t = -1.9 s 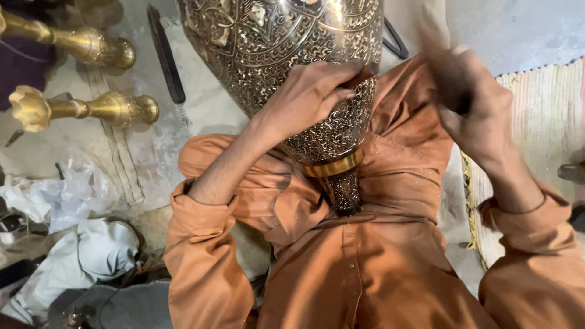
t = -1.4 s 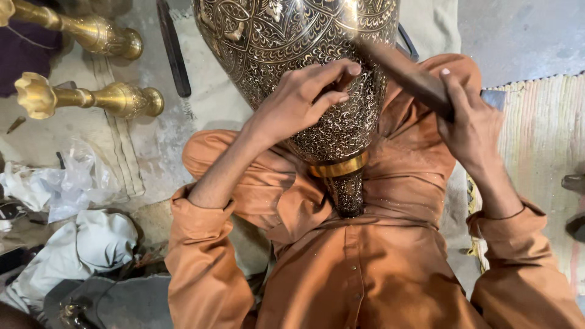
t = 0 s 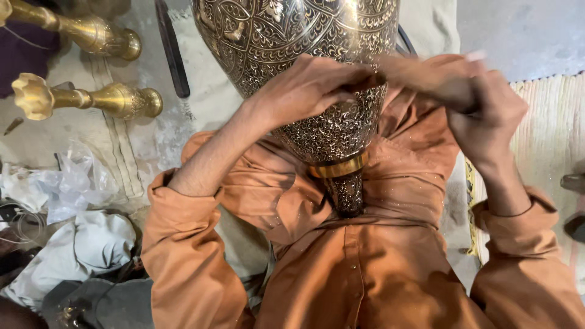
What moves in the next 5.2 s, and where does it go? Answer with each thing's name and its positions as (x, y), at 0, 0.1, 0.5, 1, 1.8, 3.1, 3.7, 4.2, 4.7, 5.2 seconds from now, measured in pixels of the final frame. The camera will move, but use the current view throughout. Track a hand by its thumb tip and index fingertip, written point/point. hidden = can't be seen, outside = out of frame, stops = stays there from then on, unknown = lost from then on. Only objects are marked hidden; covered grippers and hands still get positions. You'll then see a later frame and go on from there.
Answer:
flat wooden mallet stick: (430, 80) (521, 73) (482, 65) (461, 71) (424, 73) (347, 65) (378, 88) (401, 77) (395, 87) (354, 123)
small orange-handled chisel: (367, 81) (368, 84) (369, 87) (207, 83) (291, 121) (315, 107) (317, 116) (319, 124) stops
left hand: (356, 100)/(370, 76) (358, 102)/(372, 76) (357, 102)/(373, 76) (240, 91)/(219, 79) (307, 128)/(291, 111) (321, 108)/(315, 107) (322, 109)/(318, 102) (333, 124)/(326, 123) (336, 124)/(329, 126) (326, 131)/(321, 127)
right hand: (448, 95)/(467, 67) (447, 98)/(465, 82) (448, 102)/(498, 77) (429, 125)/(454, 113) (425, 145)/(436, 111) (424, 78)/(395, 35) (460, 76)/(422, 40) (484, 77)/(463, 38) (480, 80)/(447, 48) (429, 98)/(392, 66)

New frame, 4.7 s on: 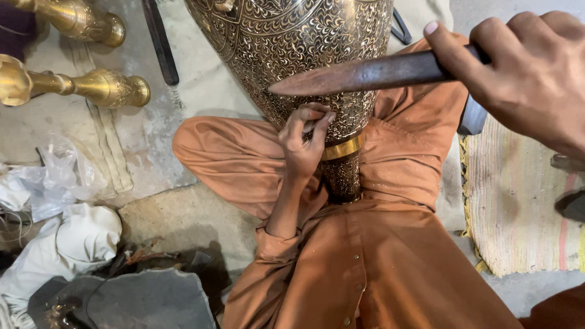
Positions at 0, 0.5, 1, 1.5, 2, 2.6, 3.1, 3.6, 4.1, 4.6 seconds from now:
flat wooden mallet stick: (388, 71) (349, 109) (344, 112) (394, 57) (362, 61) (429, 31) (363, 87) (358, 54) (355, 84) (354, 89)
left hand: (329, 113)/(322, 114) (319, 121)/(314, 116) (323, 125)/(317, 117) (327, 108)/(321, 105) (324, 113)/(319, 109) stops
right hand: (473, 63)/(441, 30) (424, 81)/(386, 47) (428, 89)/(395, 63) (473, 46)/(447, 15) (434, 78)/(416, 22) (453, 73)/(420, 44) (449, 67)/(414, 29) (447, 72)/(426, 23) (433, 71)/(408, 36) (430, 67)/(396, 33)

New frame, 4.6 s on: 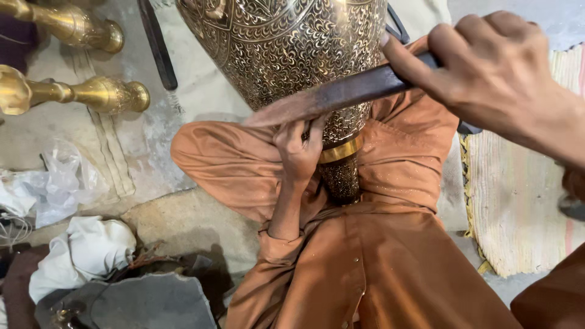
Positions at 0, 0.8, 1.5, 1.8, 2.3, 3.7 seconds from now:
flat wooden mallet stick: (352, 90) (351, 58) (350, 87) (387, 48) (378, 58) (347, 98)
right hand: (428, 66)/(392, 33) (438, 65)/(430, 24) (447, 70)/(424, 27) (467, 45)/(451, 15) (465, 40)/(427, 13) (442, 81)/(409, 34)

